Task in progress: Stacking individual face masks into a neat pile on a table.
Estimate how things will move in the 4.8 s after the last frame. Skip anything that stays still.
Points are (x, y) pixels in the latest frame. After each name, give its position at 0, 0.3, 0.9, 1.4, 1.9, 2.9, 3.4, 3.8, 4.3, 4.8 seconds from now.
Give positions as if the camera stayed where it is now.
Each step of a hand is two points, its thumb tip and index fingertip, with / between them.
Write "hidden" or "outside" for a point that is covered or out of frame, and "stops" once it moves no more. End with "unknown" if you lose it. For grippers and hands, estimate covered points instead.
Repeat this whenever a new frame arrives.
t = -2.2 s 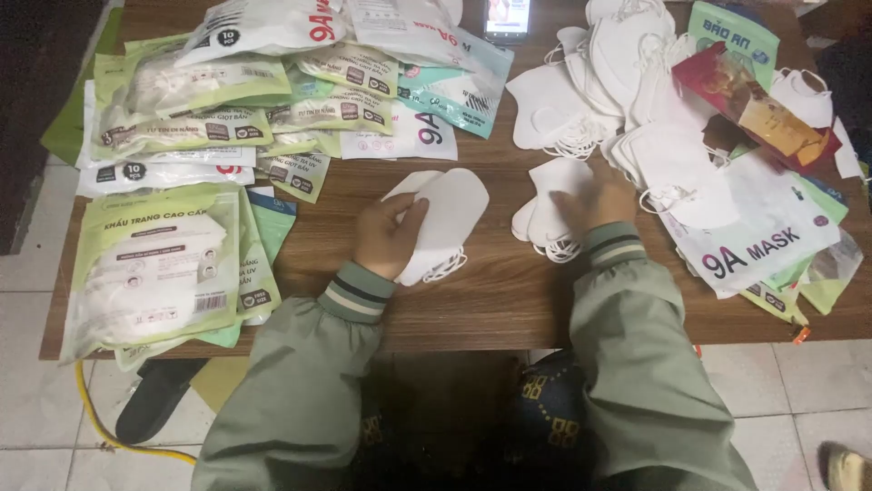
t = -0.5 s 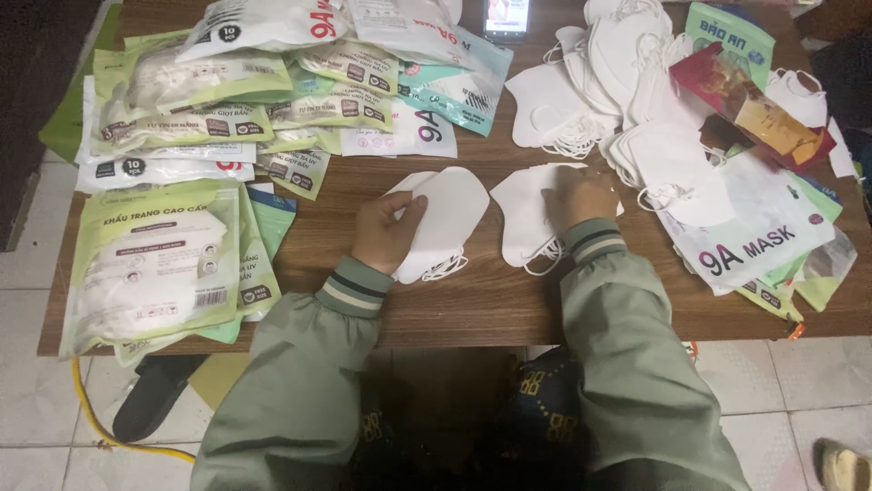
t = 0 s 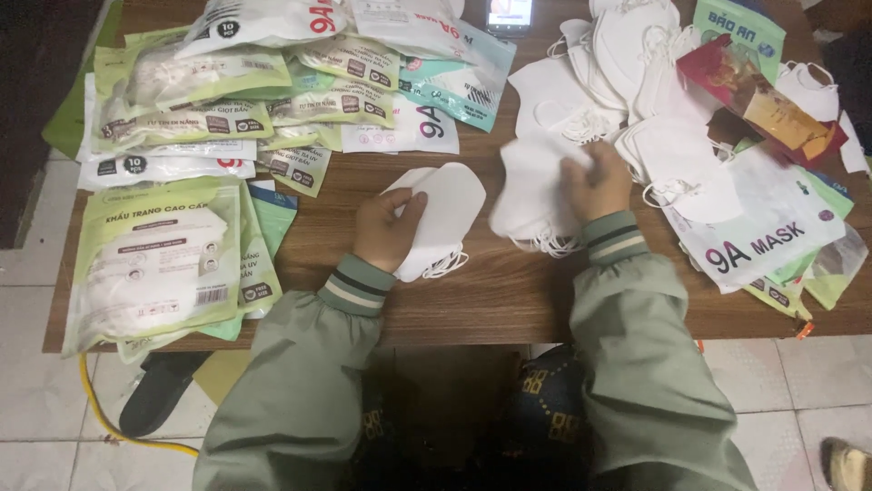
stack of white face masks: (439, 218) (432, 232) (447, 223) (444, 216) (436, 221) (452, 236) (443, 226) (443, 239) (451, 234) (454, 238)
white folded face mask: (534, 188) (495, 201) (452, 220) (447, 215) hidden hidden hidden hidden hidden hidden
white folded face mask: hidden hidden (590, 192) (539, 199) (496, 230) (459, 234) (449, 227) hidden hidden hidden
white folded face mask: hidden hidden hidden hidden hidden (562, 201) (544, 186) (471, 231) (456, 232) (459, 237)
left hand: (420, 194)/(418, 197) (417, 197)/(417, 198) (419, 195)/(425, 197) (411, 191)/(420, 190) (428, 194)/(420, 190) (425, 202)/(429, 204) (419, 197)/(420, 200) (434, 208)/(436, 209) stops
right hand: (566, 160)/(579, 152) (529, 174)/(532, 166) (523, 184)/(524, 178) (568, 180)/(575, 168) (526, 188)/(527, 180) (569, 195)/(605, 165) (566, 163)/(576, 155) (497, 200)/(500, 198) (564, 181)/(569, 164) (577, 194)/(608, 165)

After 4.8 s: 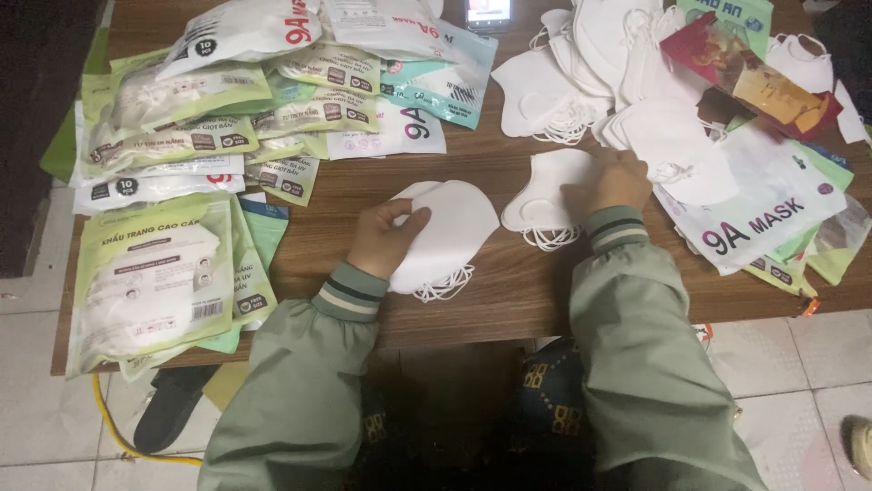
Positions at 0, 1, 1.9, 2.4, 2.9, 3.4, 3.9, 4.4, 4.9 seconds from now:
stack of white face masks: (441, 236) (432, 239) (450, 239) (434, 224) (427, 223) (430, 231) (438, 224) (437, 225) (421, 224)
white folded face mask: (552, 191) (443, 236) (460, 229) (436, 218) (422, 218) hidden hidden hidden hidden
white folded face mask: hidden (560, 188) (560, 188) (560, 188) (538, 198) (451, 222) (448, 224) (454, 226) (460, 227)
white folded face mask: hidden hidden hidden hidden hidden (560, 196) (560, 196) (552, 202) (542, 199)
left hand: (420, 208)/(426, 212) (424, 201)/(430, 200) (434, 224)/(447, 213) (417, 215)/(432, 204) (417, 209)/(424, 199) (425, 199)/(427, 199) (412, 206)/(419, 203) (410, 207)/(415, 203) (396, 200)/(398, 198)
right hand: (566, 184)/(596, 153) (484, 207)/(487, 203) (494, 195)/(498, 178) (568, 190)/(596, 170) (587, 174)/(591, 170) (499, 187)/(500, 182) (552, 191)/(575, 167) (562, 195)/(583, 172) (546, 188)/(554, 179)

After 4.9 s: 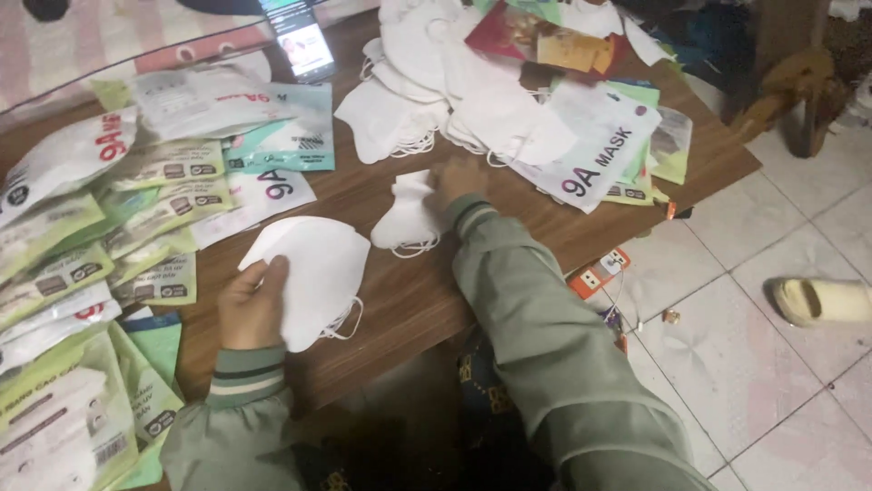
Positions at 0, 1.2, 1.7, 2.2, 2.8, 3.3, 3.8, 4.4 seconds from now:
stack of white face masks: (313, 276) (309, 258) (312, 259) (304, 249) (326, 263) (332, 249) (326, 253) (323, 272)
white folded face mask: (317, 276) (258, 290) (251, 318) (222, 309) hidden hidden hidden hidden
white folded face mask: (411, 213) (402, 219) (405, 207) (386, 183) (360, 249) (337, 244) (328, 249) hidden
white folded face mask: hidden hidden hidden (326, 267) (326, 267) (381, 222) (330, 223) (230, 321)
left hand: (278, 263)/(282, 261) (293, 249)/(299, 242) (294, 240)/(300, 237) (277, 227)/(290, 224) (324, 230)/(335, 232) (308, 233)/(319, 234) (303, 229)/(314, 231) (323, 244)/(327, 244)
right hand: (431, 196)/(435, 185) (381, 182)/(382, 171) (424, 199)/(435, 181) (404, 162)/(408, 151) (366, 238)/(368, 231) (429, 199)/(439, 171) (418, 174)/(422, 142) (360, 254)/(365, 232)

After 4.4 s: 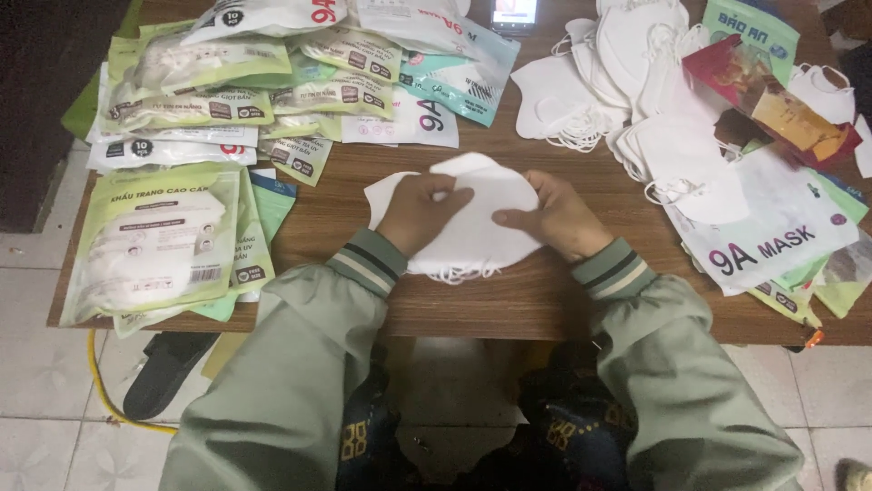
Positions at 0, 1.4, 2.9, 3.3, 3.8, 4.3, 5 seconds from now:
stack of white face masks: (450, 218) (468, 213) (467, 232) (467, 232) (476, 226) (476, 224) (464, 207)
white folded face mask: hidden (550, 217) (508, 221) (504, 221) (500, 220) (496, 217) (468, 205)
left hand: (466, 193)/(464, 194) (456, 185)/(457, 189) (480, 193)/(483, 188) (475, 193)/(480, 189) (478, 190)/(478, 184) (474, 206)/(497, 189) (456, 185)/(467, 174)
right hand: (493, 218)/(504, 200) (548, 225)/(582, 165) (547, 190)/(555, 179) (546, 174)/(550, 170) (535, 187)/(541, 189) (540, 176)/(538, 173) (571, 212)/(583, 196)

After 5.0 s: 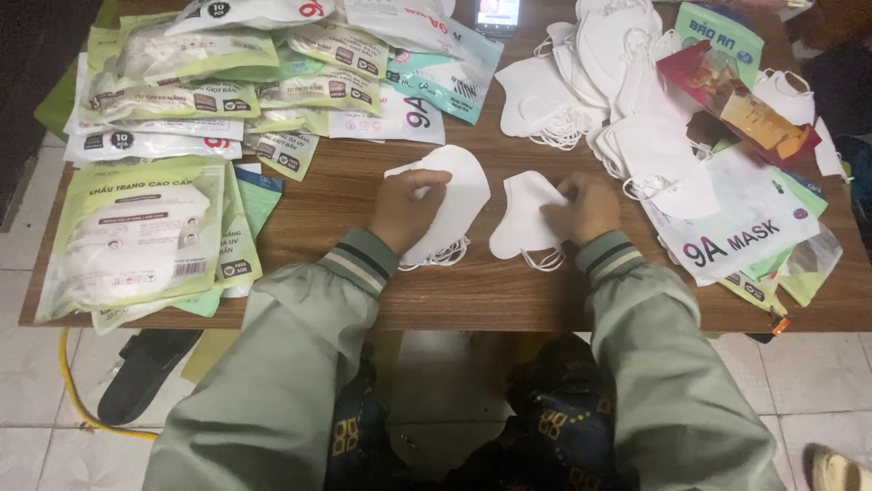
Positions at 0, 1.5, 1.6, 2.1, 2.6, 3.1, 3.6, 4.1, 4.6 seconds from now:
stack of white face masks: (447, 205) (453, 211) (452, 211) (450, 212) (444, 206) (444, 212) (398, 128) (431, 180) (457, 223)
white folded face mask: (529, 214) (485, 220) (476, 222) (454, 212) (447, 206) hidden hidden hidden hidden
white folded face mask: hidden hidden hidden (527, 210) (544, 178) (463, 215) (401, 125) (435, 177) (460, 223)
small pile of white face masks: hidden hidden hidden hidden hidden hidden (401, 211) (528, 212) (544, 232)
left hand: (439, 182)/(450, 172) (463, 176)/(463, 180) (451, 175)/(457, 177) (437, 175)/(443, 175) (425, 167)/(434, 168) (446, 171)/(449, 172) (382, 134)/(390, 124) (410, 156)/(418, 157) (452, 187)/(454, 193)
right hand: (551, 209)/(561, 194) (523, 180)/(521, 174) (521, 181)/(517, 178) (540, 201)/(561, 170) (561, 163)/(575, 142) (478, 202)/(487, 174) (416, 246)/(408, 219) (529, 218)/(535, 215) (549, 218)/(583, 165)

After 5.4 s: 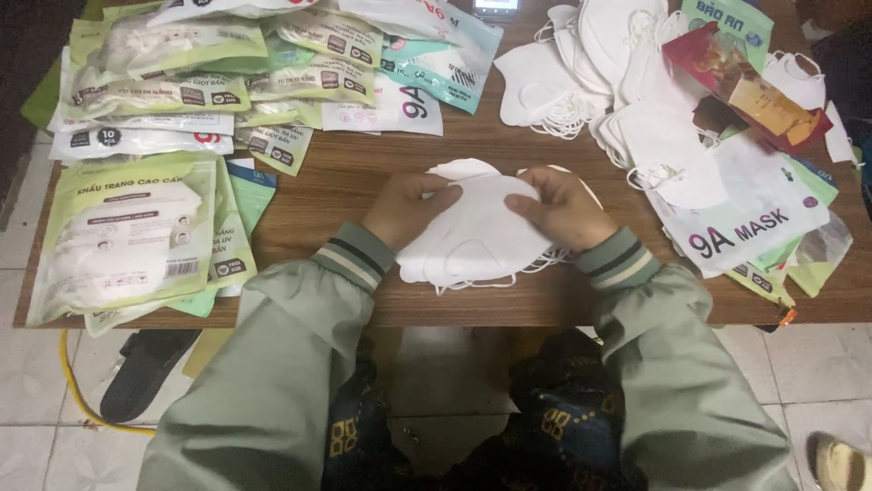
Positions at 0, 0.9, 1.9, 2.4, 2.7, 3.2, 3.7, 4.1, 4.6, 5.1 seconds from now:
stack of white face masks: (447, 222) (449, 222) (441, 206) (437, 195) (427, 194) (446, 219) (443, 208) (444, 214) (430, 222) (446, 221)
white folded face mask: (484, 228) (457, 222) (448, 206) (442, 195) (429, 194) hidden hidden hidden hidden hidden
white folded face mask: hidden (538, 210) (548, 194) (542, 164) (528, 169) (465, 226) (449, 208) (449, 214) hidden hidden
white folded face mask: hidden hidden hidden hidden hidden hidden (536, 211) (538, 203) (482, 219) (468, 213)
left hand: (452, 186)/(455, 190) (447, 187)/(449, 190) (432, 173)/(430, 173) (411, 159)/(420, 162) (409, 156)/(417, 160) (449, 189)/(451, 187) (431, 178)/(435, 181) (436, 183)/(435, 181) (440, 171)/(444, 172) (454, 180)/(460, 175)
right hand: (510, 201)/(514, 200) (542, 208)/(573, 165) (574, 166)/(573, 154) (584, 132)/(581, 130) (596, 120)/(586, 123) (495, 192)/(493, 199) (542, 203)/(570, 173) (567, 170)/(574, 158) (507, 191)/(507, 185) (472, 204)/(489, 161)

